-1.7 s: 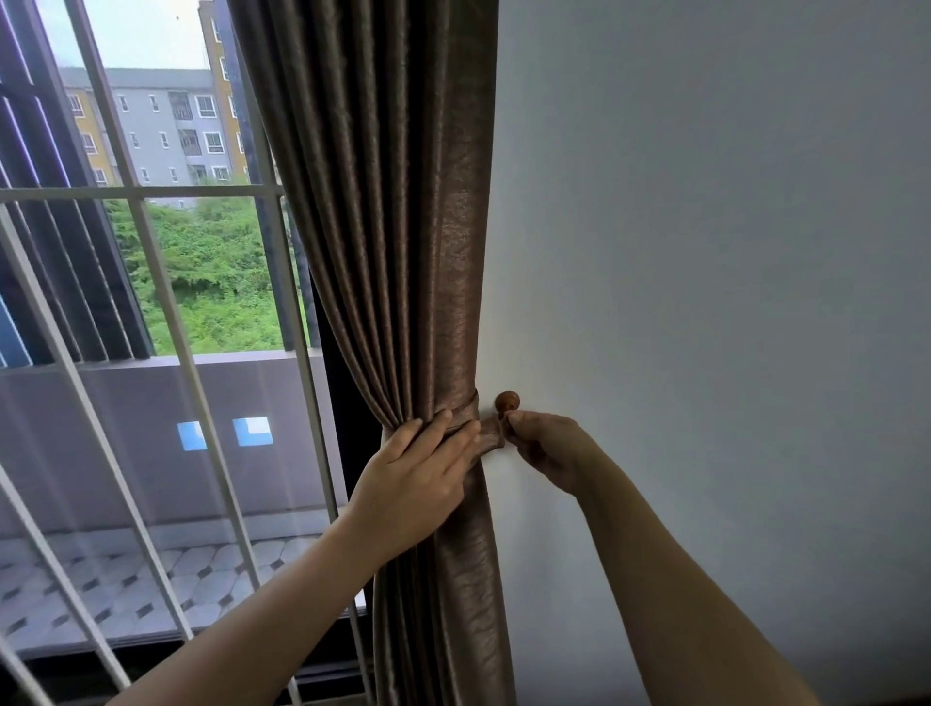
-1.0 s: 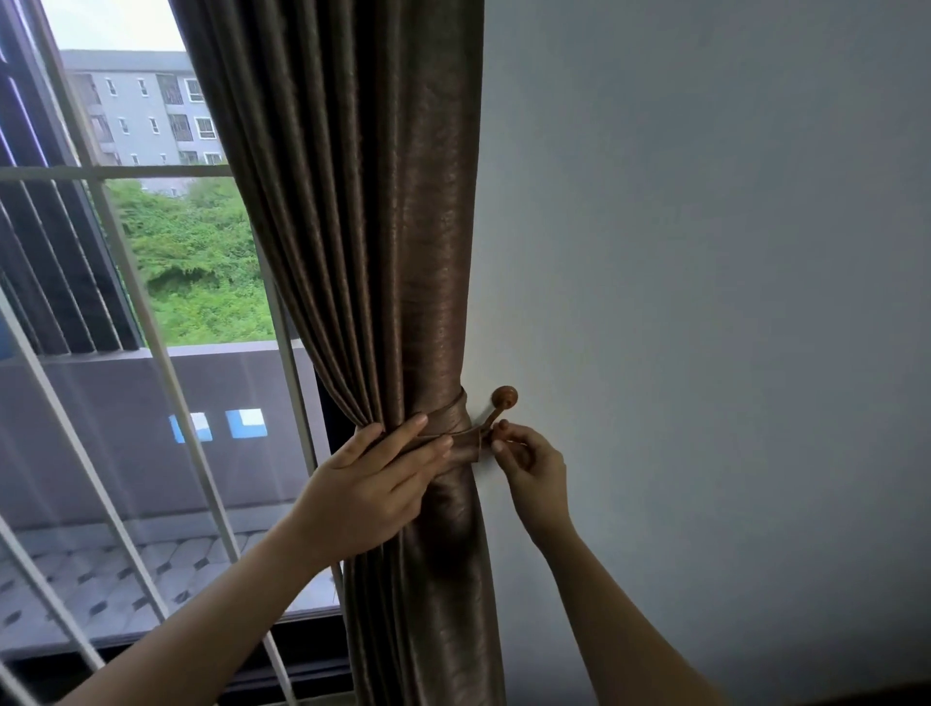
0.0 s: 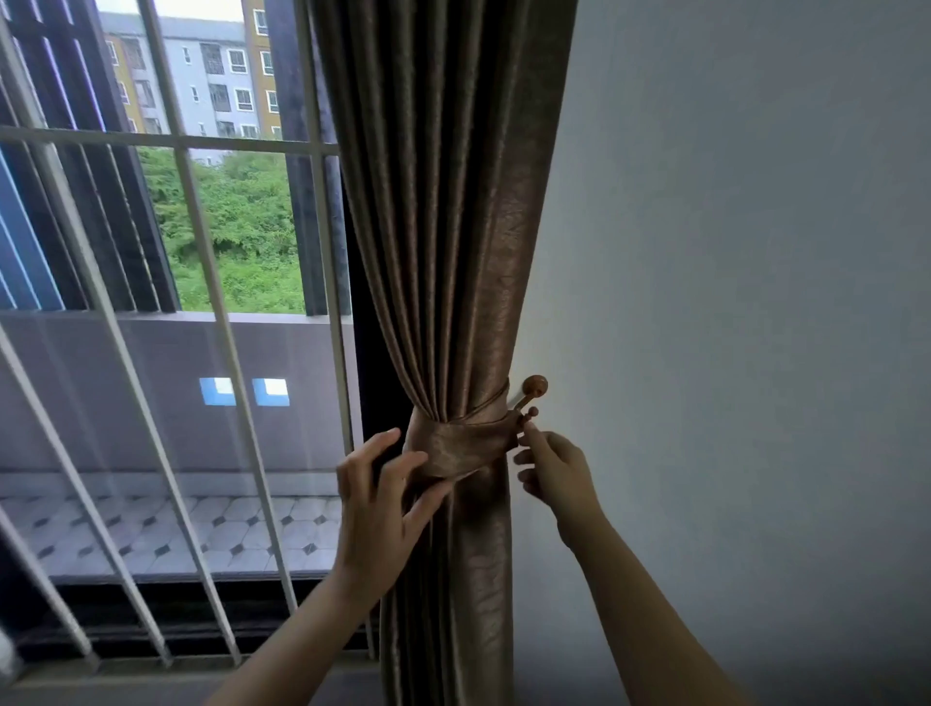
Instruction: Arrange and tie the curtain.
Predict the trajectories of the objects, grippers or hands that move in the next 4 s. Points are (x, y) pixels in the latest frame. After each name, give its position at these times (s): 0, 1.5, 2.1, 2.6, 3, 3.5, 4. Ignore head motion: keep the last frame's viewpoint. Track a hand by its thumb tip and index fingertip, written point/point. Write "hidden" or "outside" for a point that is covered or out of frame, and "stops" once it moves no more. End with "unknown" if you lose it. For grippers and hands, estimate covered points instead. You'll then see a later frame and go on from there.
brown pleated curtain: (448, 291) (478, 298) (475, 297) (475, 300) (489, 304) (484, 304) (497, 304)
brown fabric tieback: (460, 444) (486, 457) stops
left hand: (441, 476)/(419, 448) (420, 523)/(427, 514) (411, 528)/(419, 509) (408, 519)/(408, 528) (438, 555)/(436, 538) (458, 562)/(447, 551) (493, 551)/(473, 535)
right hand: (524, 424)/(512, 446) (481, 520)/(491, 516) (432, 521)/(438, 509) (430, 535)/(430, 545) (495, 545)/(497, 545) (491, 550)/(486, 553) (525, 546)/(530, 523)

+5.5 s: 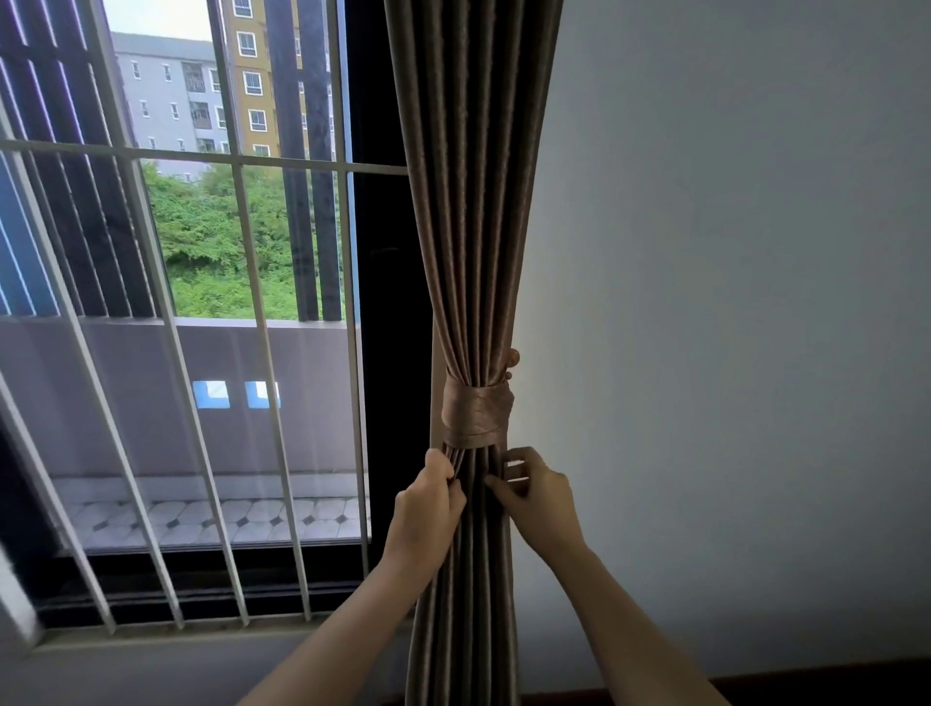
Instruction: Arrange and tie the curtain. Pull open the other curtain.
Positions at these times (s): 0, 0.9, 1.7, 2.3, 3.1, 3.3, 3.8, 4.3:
left hand: (455, 480)/(449, 481) (468, 486)/(460, 499) (431, 432)/(420, 419) (419, 482)/(423, 493) (372, 455)/(363, 444) (290, 445)/(277, 415) outside outside
right hand: (490, 477)/(499, 461) (515, 489)/(512, 488) (514, 421)/(519, 418) (508, 480)/(520, 498) (438, 463)/(446, 447) (342, 453)/(358, 422) (34, 368)/(77, 337) outside

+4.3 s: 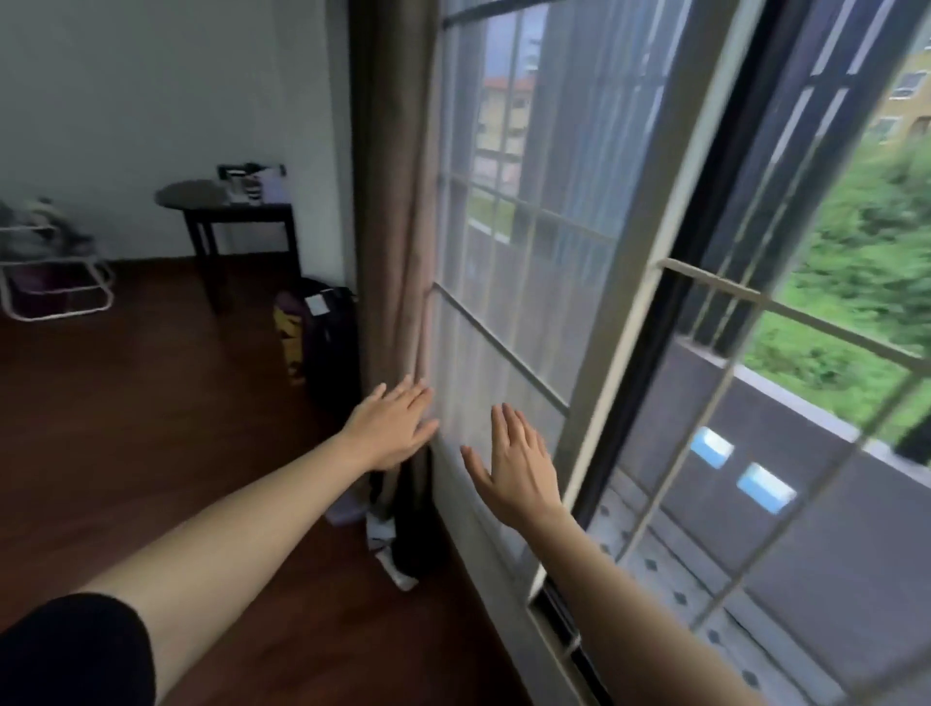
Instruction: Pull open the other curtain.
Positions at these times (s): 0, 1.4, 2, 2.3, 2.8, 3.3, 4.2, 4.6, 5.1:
brown pleated curtain: (393, 247) (393, 247) (421, 216) (425, 233) (422, 224) (427, 217) (436, 215) stops
left hand: (430, 415)/(424, 377) (316, 239)/(319, 228) (364, 212)/(369, 200) (359, 226)/(370, 219) (355, 224)/(371, 215) (353, 234)/(355, 235) (364, 232)/(361, 235) (361, 237)/(361, 237) (355, 237)/(351, 217)
right hand: (459, 437)/(492, 396) (306, 262)/(331, 246) (342, 248)/(366, 236) (350, 240)/(374, 230) (335, 264)/(360, 251) (325, 276)/(352, 261) (337, 278)/(360, 259) (333, 279)/(359, 262) (376, 251)/(397, 238)

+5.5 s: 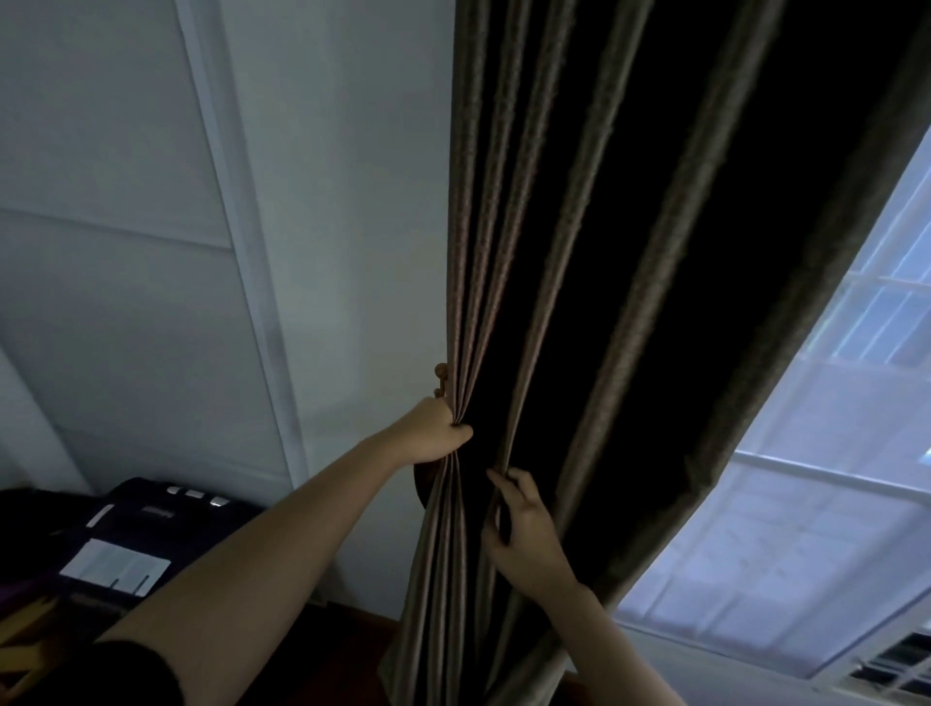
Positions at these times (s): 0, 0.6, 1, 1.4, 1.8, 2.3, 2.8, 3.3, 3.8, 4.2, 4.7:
brown pleated curtain: (596, 328) (606, 333) (603, 334) (596, 343) (590, 344) (596, 346) (585, 353) (515, 337) (502, 332) (491, 322) (448, 301)
left hand: (468, 427)/(467, 436) (489, 440)/(496, 445) (503, 432)/(503, 442) (497, 430)/(497, 449) (502, 435)/(496, 448) (520, 453)/(513, 460) (508, 434)/(510, 447) (483, 427)/(491, 430) (479, 428)/(490, 435) (457, 420)/(451, 432) (417, 401)/(428, 396)
right hand: (486, 522)/(485, 465) (476, 551)/(474, 485) (523, 515)/(537, 465) (566, 427)/(578, 400) (508, 509)/(504, 487) (478, 535)/(496, 479) (586, 510)/(656, 501) (507, 495)/(506, 427) (456, 504)/(479, 431) (467, 465)/(482, 430) (480, 374)/(456, 369)

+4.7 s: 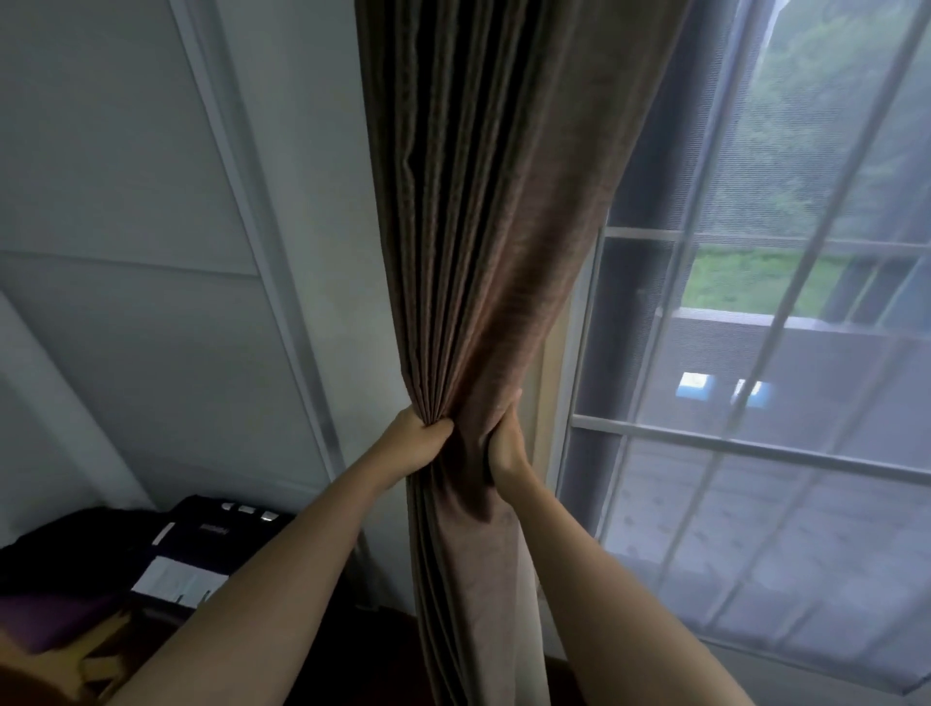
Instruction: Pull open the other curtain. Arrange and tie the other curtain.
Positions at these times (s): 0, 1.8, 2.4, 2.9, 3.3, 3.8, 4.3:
brown pleated curtain: (473, 313) (376, 291) (374, 281) (378, 286) (383, 290) (440, 293) (557, 300)
brown fabric tieback: (468, 499) (468, 499) (468, 499) (468, 499) (470, 510) (568, 504) (605, 532)
left hand: (448, 419)/(459, 413) (390, 401)/(385, 375) (378, 386)/(379, 372) (376, 389)/(385, 376) (384, 390)/(396, 374) (455, 397)/(460, 378) (561, 424)/(552, 406)

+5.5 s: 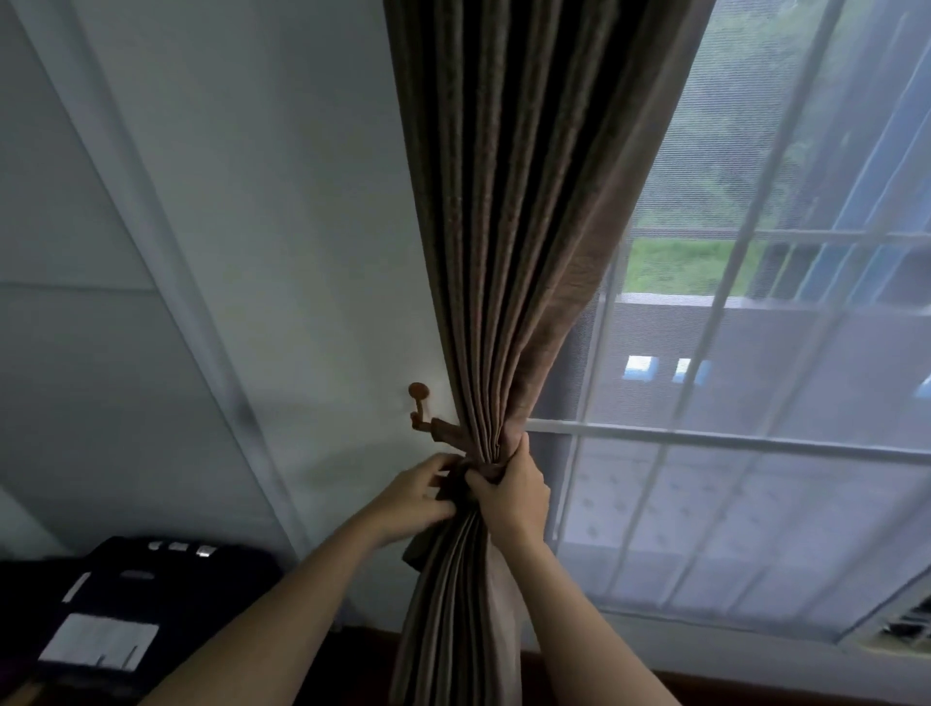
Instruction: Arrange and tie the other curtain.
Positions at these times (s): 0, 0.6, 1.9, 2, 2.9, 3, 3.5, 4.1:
brown pleated curtain: (506, 320) (487, 316) (515, 325) (513, 331) (499, 334) (499, 331) (509, 325) (511, 327)
brown fabric tieback: (465, 480) (474, 498) (476, 493) (477, 494) (471, 507) (472, 506) (497, 482) (522, 477)
left hand: (452, 502)/(468, 461) (448, 473)/(464, 469) (470, 437)/(485, 435) (470, 439)/(486, 434) (458, 458)/(478, 448) (453, 462)/(477, 451) (489, 494)/(490, 446) (502, 483)/(469, 456)
right hand: (470, 472)/(496, 439) (438, 440)/(502, 368) (515, 452)/(503, 441) (511, 451)/(506, 444) (495, 455)/(493, 441) (501, 456)/(509, 454) (569, 494)/(555, 488) (580, 535)/(575, 538)

